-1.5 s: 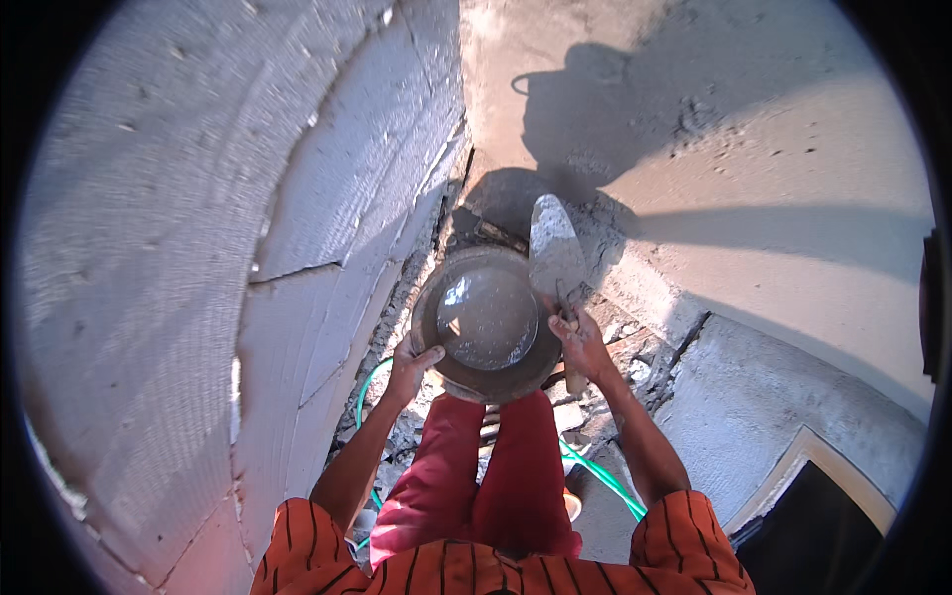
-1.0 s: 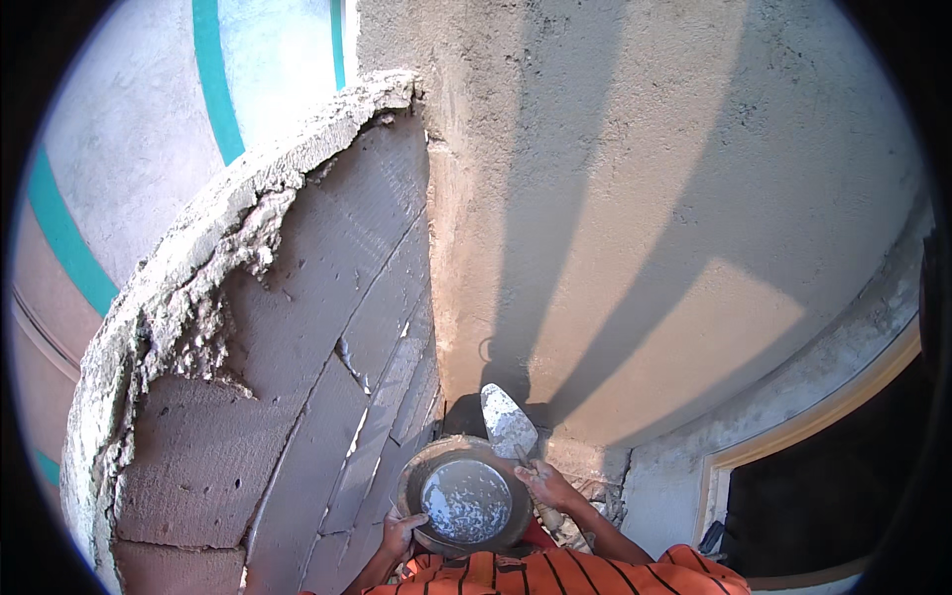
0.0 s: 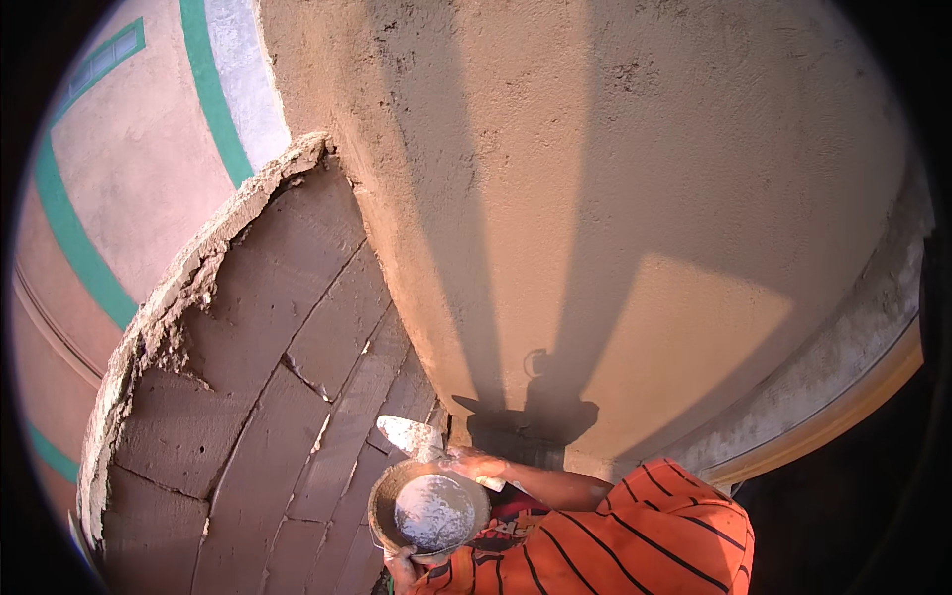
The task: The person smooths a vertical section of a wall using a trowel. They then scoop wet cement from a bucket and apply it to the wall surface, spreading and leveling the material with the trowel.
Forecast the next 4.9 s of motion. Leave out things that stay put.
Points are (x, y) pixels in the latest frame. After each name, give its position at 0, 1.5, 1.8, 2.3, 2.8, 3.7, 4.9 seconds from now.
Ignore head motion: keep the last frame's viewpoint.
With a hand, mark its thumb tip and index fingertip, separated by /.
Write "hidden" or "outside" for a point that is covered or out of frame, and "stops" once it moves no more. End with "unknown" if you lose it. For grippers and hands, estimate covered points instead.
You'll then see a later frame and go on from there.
round cement bucket: (428, 510) (438, 518) (439, 517) (429, 524) (420, 530) (422, 532) (431, 547)
steel trowel with wooden handle: (421, 442) (454, 517) (452, 508) (439, 507) (310, 508) (533, 296) (397, 525)
left hand: (414, 544)/(401, 521) (424, 551)/(431, 554) (424, 553)/(422, 539) (414, 552)/(406, 540) (410, 560)/(403, 548) (410, 560)/(403, 544) (417, 571)/(405, 560)
right hand: (446, 463)/(452, 451) (480, 528)/(490, 516) (490, 517)/(498, 508) (477, 512)/(484, 500) (360, 496)/(358, 468) (570, 345)/(577, 348) (442, 510)/(450, 493)

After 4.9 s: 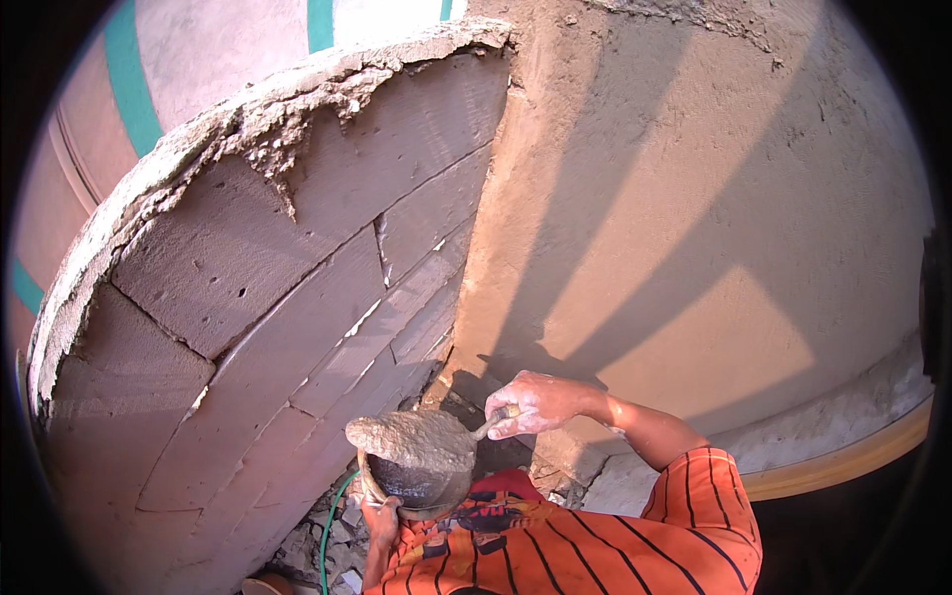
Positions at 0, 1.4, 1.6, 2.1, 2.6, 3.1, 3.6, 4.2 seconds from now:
round cement bucket: (416, 476) (417, 459) (422, 456) (428, 462) (424, 462) (419, 467) (419, 478) (410, 472)
steel trowel with wooden handle: (431, 442) (445, 436) (501, 402) (689, 162) (429, 469) (435, 419) (593, 54) (589, 60)
left hand: (395, 500)/(384, 484) (397, 480)/(390, 468) (403, 484)/(390, 467) (408, 489)/(399, 477) (404, 487)/(398, 472) (398, 495)/(387, 476) (408, 506)/(400, 496) (396, 502)/(385, 486)
right hand: (493, 433)/(496, 418) (499, 454)/(506, 438) (577, 397)/(579, 388) (730, 213)/(735, 229) (457, 480)/(463, 471) (492, 425)/(498, 408) (605, 97)/(607, 115) (624, 75)/(634, 86)

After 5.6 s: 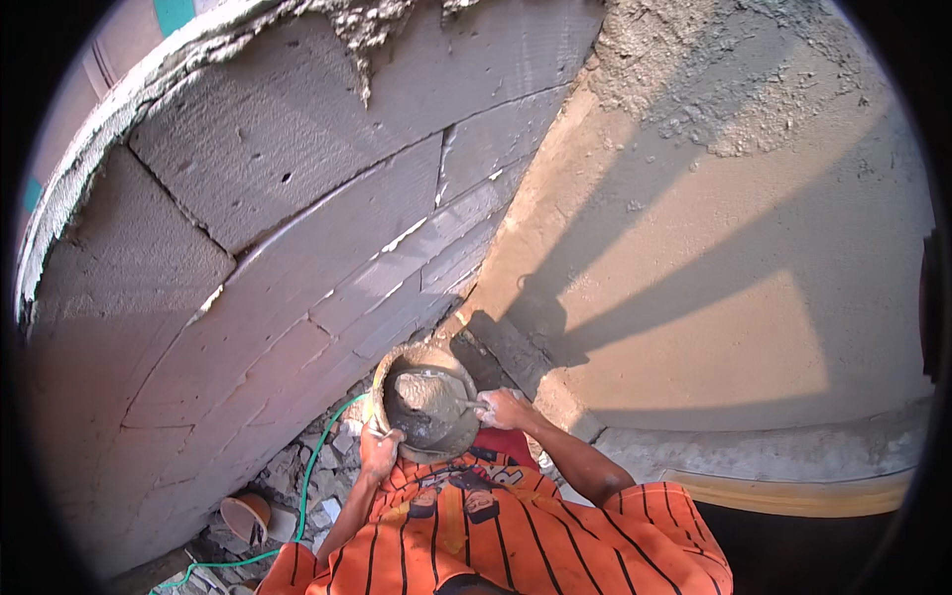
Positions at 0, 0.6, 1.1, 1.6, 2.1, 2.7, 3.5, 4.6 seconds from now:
round cement bucket: (425, 403) (420, 367) (420, 366) (425, 362) (429, 360) (426, 367) (434, 357) (431, 380)
steel trowel with wooden handle: (440, 396) (433, 253) (823, 47) (789, 41) hidden (721, 25) hidden (465, 359)
left hand: (397, 432)/(393, 415) (390, 396)/(377, 377) (386, 398)/(383, 375) (396, 387)/(376, 364) (397, 387)/(395, 365) (391, 397)/(385, 375) (404, 382)/(394, 363) (404, 408)/(399, 390)
right hand: (474, 411)/(479, 403) (557, 273)/(558, 235) (833, 90)/(827, 110) (821, 80)/(826, 102) unknown

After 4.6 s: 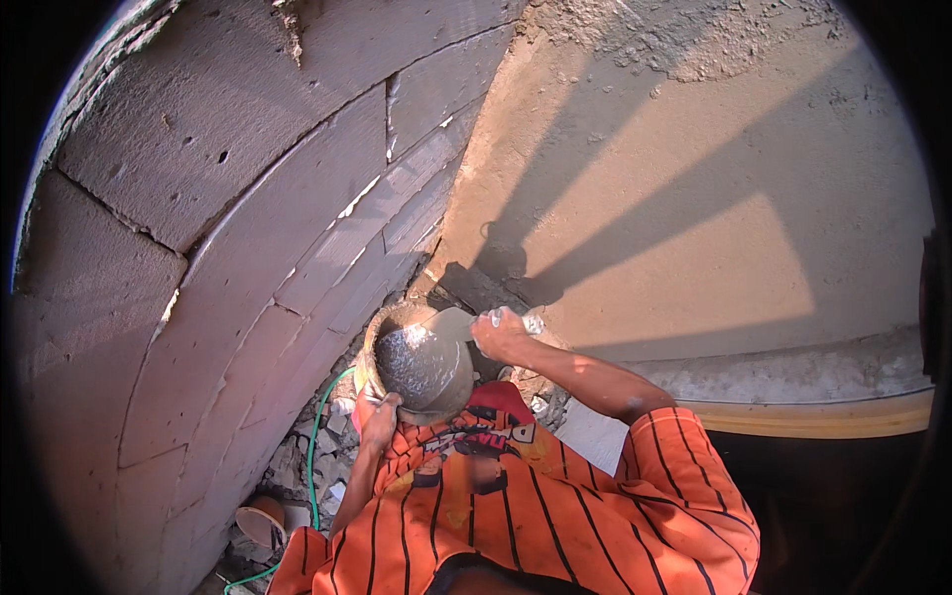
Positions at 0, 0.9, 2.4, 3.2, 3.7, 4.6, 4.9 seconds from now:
round cement bucket: (418, 364) (407, 382) (409, 367) (426, 351) (401, 370) (415, 364) (401, 396)
steel trowel with wooden handle: (446, 336) (476, 279) (481, 221) (445, 352) (413, 375) (493, 199) (482, 178)
left hand: (398, 398)/(389, 382) (394, 420)/(387, 405) (393, 402)/(381, 386) (405, 381)/(402, 360) (385, 412)/(377, 389) (394, 406)/(388, 389) (384, 436)/(380, 420)
right hand: (482, 339)/(485, 334) (520, 275)/(525, 285) (540, 219)/(548, 229) (472, 371)/(477, 363) (455, 381)/(460, 372) (520, 216)/(527, 215) (498, 193)/(508, 192)

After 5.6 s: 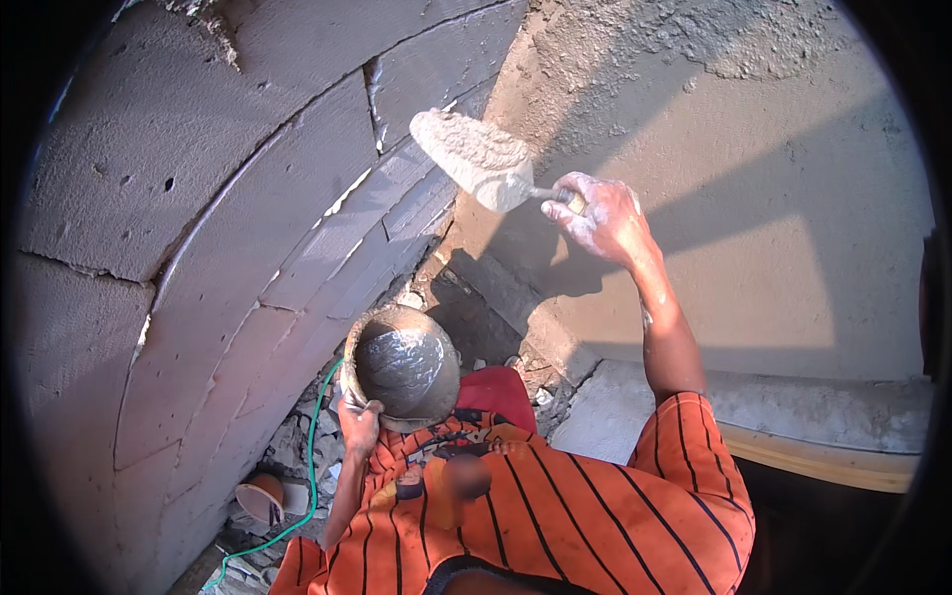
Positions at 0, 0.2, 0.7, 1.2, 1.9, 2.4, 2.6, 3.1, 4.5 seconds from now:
round cement bucket: (402, 367) (400, 387) (397, 395) (406, 378) (401, 399) (395, 394) (401, 381) (396, 368) (416, 362)
steel trowel with wooden handle: (488, 165) (433, 350) (523, 187) (610, 140) (567, 149) (539, 140) (571, 112) (554, 100) (436, 363)
left hand: (378, 402)/(368, 393) (378, 413)/(374, 392) (380, 440)/(372, 418) (383, 418)/(380, 401) (383, 440)/(376, 421) (380, 436)/(372, 419) (383, 423)/(376, 404) (375, 410)/(369, 382) (387, 394)/(385, 373)
right hand: (549, 208)/(561, 191) (504, 320)/(506, 308) (550, 205)/(559, 205) (638, 175)/(649, 175) (559, 171)/(563, 180) (564, 163)/(575, 164) (600, 141)/(610, 143) (619, 154)/(635, 139) (516, 399)/(530, 385)

